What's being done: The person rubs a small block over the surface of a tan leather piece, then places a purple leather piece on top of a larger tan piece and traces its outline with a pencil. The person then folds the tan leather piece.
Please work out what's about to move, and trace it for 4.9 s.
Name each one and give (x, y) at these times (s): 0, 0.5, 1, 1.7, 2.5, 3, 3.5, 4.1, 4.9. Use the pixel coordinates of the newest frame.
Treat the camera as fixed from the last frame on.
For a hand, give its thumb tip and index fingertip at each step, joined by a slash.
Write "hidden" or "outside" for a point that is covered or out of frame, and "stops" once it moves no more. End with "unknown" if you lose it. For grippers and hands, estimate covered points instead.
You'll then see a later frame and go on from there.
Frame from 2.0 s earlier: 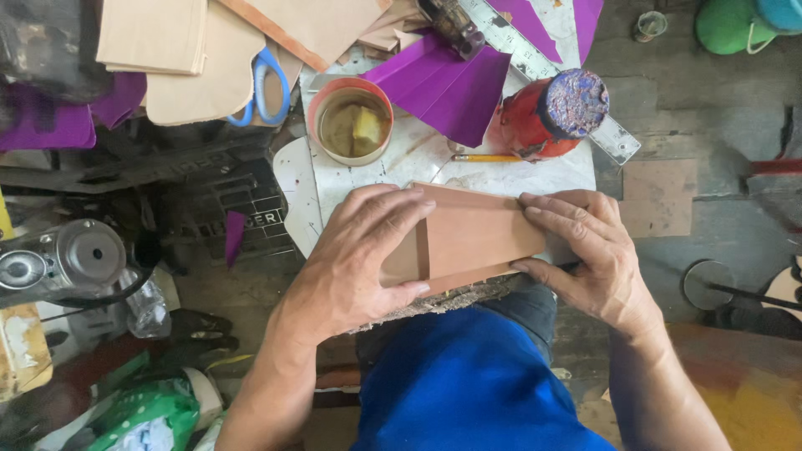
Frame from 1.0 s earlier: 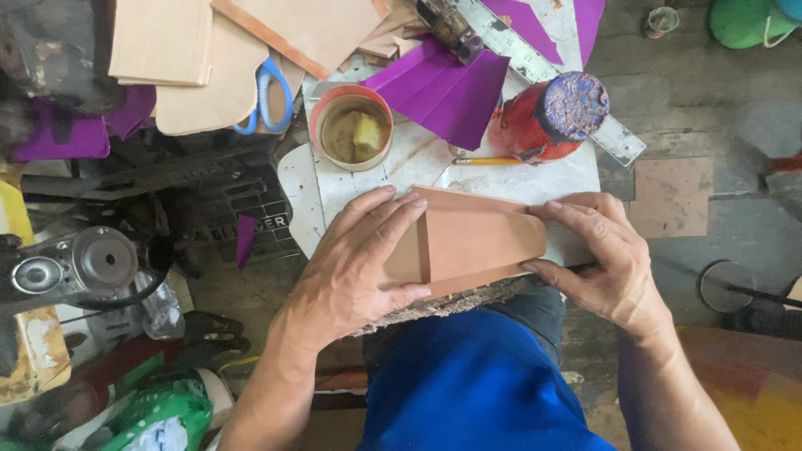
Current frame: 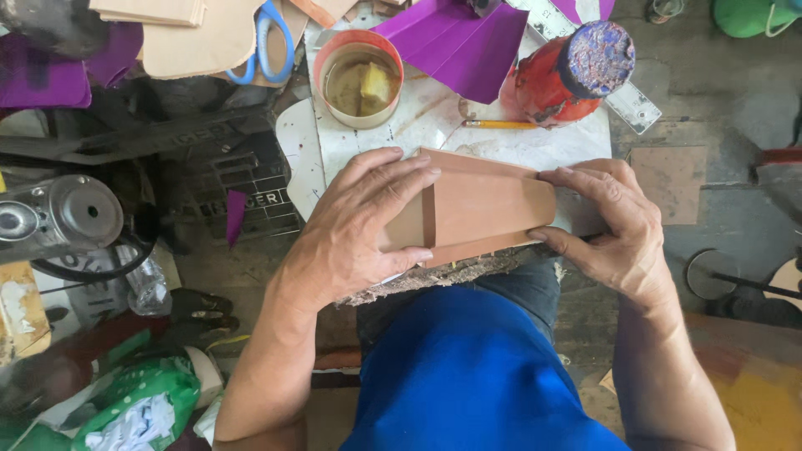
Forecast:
folded brown leather piece: (484, 207) (492, 207) (489, 207) (480, 210) outside outside outside outside outside
flat tan leather trapezoid: hidden hidden hidden hidden hidden hidden (152, 46) (173, 35) (99, 98)
left hand: (431, 266)/(434, 170) (429, 263)/(435, 167) (426, 261)/(437, 170) (421, 286)/(423, 174) (117, 76)/(123, 51) (194, 36)/(182, 25) (147, 35)/(73, 24) (201, 37)/(148, 40) outside
right hand: (530, 231)/(553, 174) (550, 229)/(582, 167) (551, 226)/(568, 173) (506, 244)/(520, 174) (547, 66)/outside outside (441, 24)/outside (341, 178)/(352, 118) (367, 215)/(368, 195)

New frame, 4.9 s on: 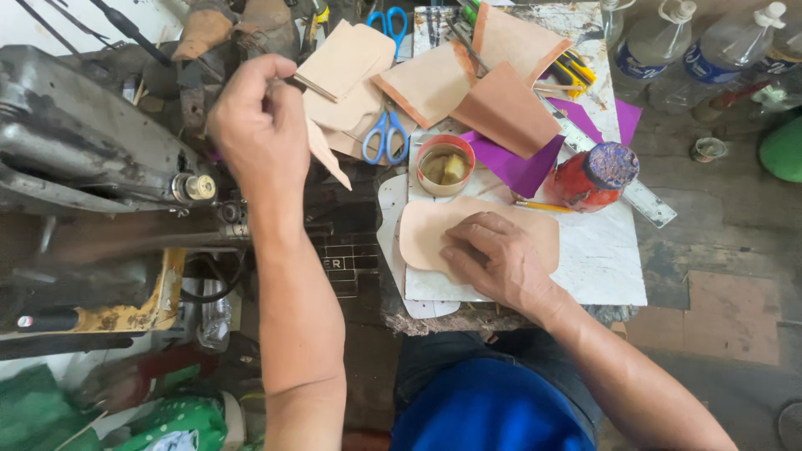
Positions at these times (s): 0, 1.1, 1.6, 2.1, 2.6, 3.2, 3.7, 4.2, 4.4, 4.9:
small yellowish sponge block: (454, 167) (454, 167) (442, 159) (520, 155) (620, 262) (608, 258) (577, 270) (688, 246) (667, 254) (671, 255)
flat tan leather trapezoid: (323, 150) (487, 301) (495, 286) (502, 270) (586, 298) (586, 304) (590, 306) (599, 298) (604, 303) (607, 304)
left hand: (273, 94)/(295, 73) (465, 301)/(483, 276) (469, 290)/(488, 259) (477, 294)/(491, 256) (566, 316)/(586, 299) (575, 332)/(603, 302) (593, 329)/(622, 310) (571, 322)/(600, 295) (576, 329)/(611, 299) (577, 330)/(610, 302)
right hand: (443, 249)/(446, 237) (466, 162)/(472, 153) (445, 152)/(457, 145) (524, 163)/(529, 127) (615, 269)/(629, 248) (600, 270)/(619, 249) (573, 281)/(588, 259) (680, 251)/(702, 237) (669, 257)/(675, 243) (659, 256)/(679, 242)

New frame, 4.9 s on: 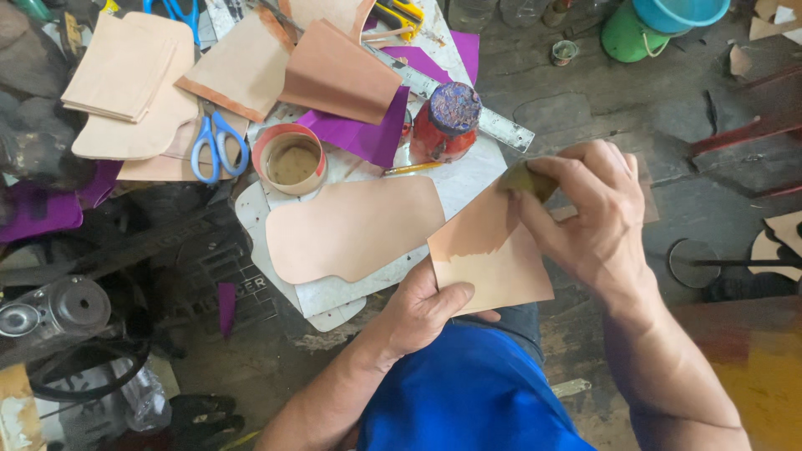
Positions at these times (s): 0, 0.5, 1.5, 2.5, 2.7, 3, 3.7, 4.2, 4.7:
small yellowish sponge block: (529, 182) (484, 207) (502, 253) (496, 286) (552, 238) (514, 251) (538, 201) (504, 248) (512, 244)
flat tan leather trapezoid: (491, 248) (488, 261) (494, 215) (501, 206) (488, 214) (480, 215) (484, 209) (465, 184) (507, 195)
left hand: (471, 286)/(495, 244) (485, 290)/(505, 238) (464, 216)/(505, 204) (465, 209)/(493, 186) (453, 217)/(474, 187) (444, 218)/(456, 207) (445, 204)/(468, 186) (416, 181)/(439, 158) (469, 201)/(499, 178)
right hand: (520, 185)/(530, 166) (481, 220)/(491, 195) (508, 264)/(507, 243) (499, 298)/(505, 278) (552, 244)/(560, 220) (512, 266)/(510, 241) (540, 212)/(542, 189) (500, 265)/(509, 240) (504, 255)/(518, 229)

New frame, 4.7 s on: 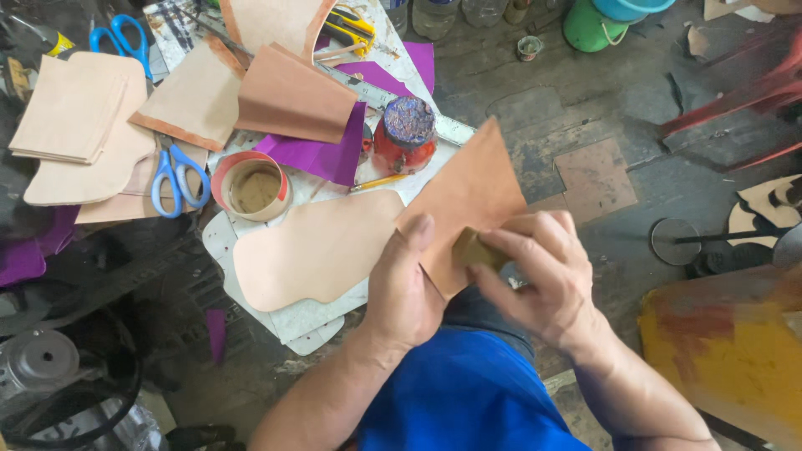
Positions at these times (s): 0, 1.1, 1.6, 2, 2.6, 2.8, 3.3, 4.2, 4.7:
small yellowish sponge block: (477, 251) (447, 236) (454, 269) (544, 206) (548, 204) (523, 238) (498, 248) (464, 189) (512, 166)
flat tan leather trapezoid: (466, 204) (455, 207) (442, 190) (435, 198) (445, 207) (440, 201) (454, 213) (471, 252) (474, 240)
left hand: (429, 213)/(458, 187) (412, 195)/(470, 198) (385, 186)/(423, 153) (385, 211)/(399, 159) (392, 216)/(404, 167) (386, 208)/(408, 168) (436, 254)/(459, 188) (487, 274)/(515, 215) (445, 298)/(468, 239)
right hand: (471, 263)/(481, 236) (447, 247)/(445, 224) (447, 290)/(454, 257) (546, 213)/(558, 202) (549, 215)/(550, 198) (519, 239)/(528, 230) (496, 261)/(504, 235) (463, 199)/(471, 175) (518, 173)/(520, 158)

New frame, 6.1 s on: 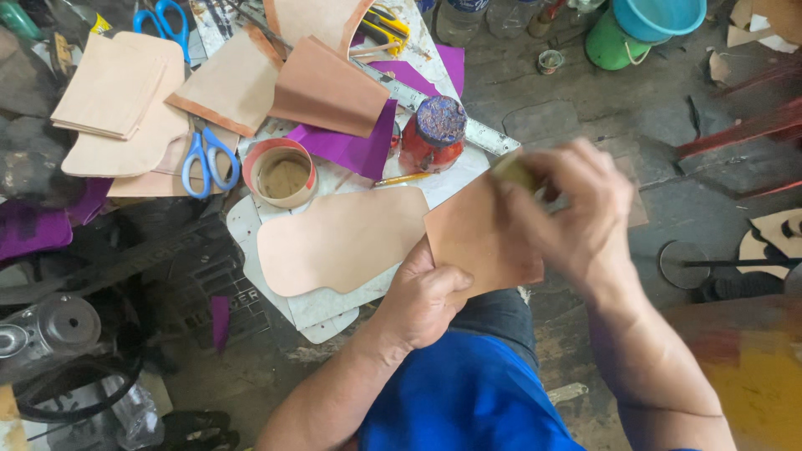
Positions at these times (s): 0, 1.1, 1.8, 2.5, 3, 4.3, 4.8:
small yellowish sponge block: (518, 172) (541, 151) (462, 222) (512, 266) (565, 224) (498, 199) (475, 205)
flat tan leather trapezoid: (486, 236) (489, 231) (498, 211) (478, 196) (477, 203) (236, 85) (151, 14)
left hand: (470, 277)/(480, 217) (469, 276)/(480, 218) (479, 253)/(497, 222) (426, 189)/(470, 161) (437, 210)/(464, 181) (168, 91)/(159, 35) outside
right hand: (507, 178)/(516, 168) (550, 154)/(549, 139) (466, 228)/(464, 208) (520, 276)/(502, 260) (549, 229)/(567, 209) (499, 209)/(501, 197) (476, 215)/(485, 200)

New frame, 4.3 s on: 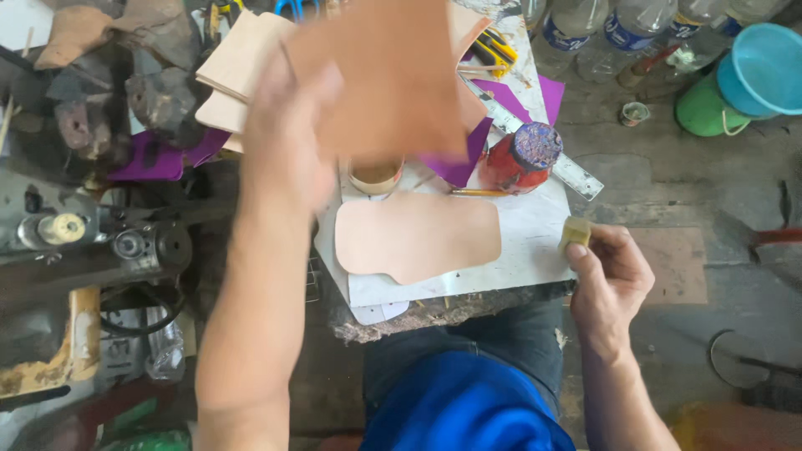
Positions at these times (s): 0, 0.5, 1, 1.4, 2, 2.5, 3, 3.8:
small yellowish sponge block: (575, 234) (551, 234) (553, 234) (549, 233) (548, 232) (566, 235) (521, 252) (578, 249)
flat tan leather trapezoid: (378, 78) (300, 4) (282, 30) stops
flat tan leather trapezoid: (234, 144) (234, 144) (234, 144) (234, 144) (259, 142) (287, 193) (510, 261) (538, 279)
left hand: (331, 72)/(331, 24) outside (204, 23)/outside (223, 127)/(232, 110) (214, 149)/(191, 128) (207, 201)/(179, 160) (477, 232)/(481, 225) (506, 248)/(526, 221)
right hand: (575, 244)/(579, 233) (550, 244)/(562, 232) (550, 243)/(562, 233) (545, 242)/(559, 234) (547, 240)/(561, 233) (566, 247)/(576, 233) (528, 262)/(532, 240) (568, 262)/(576, 232)

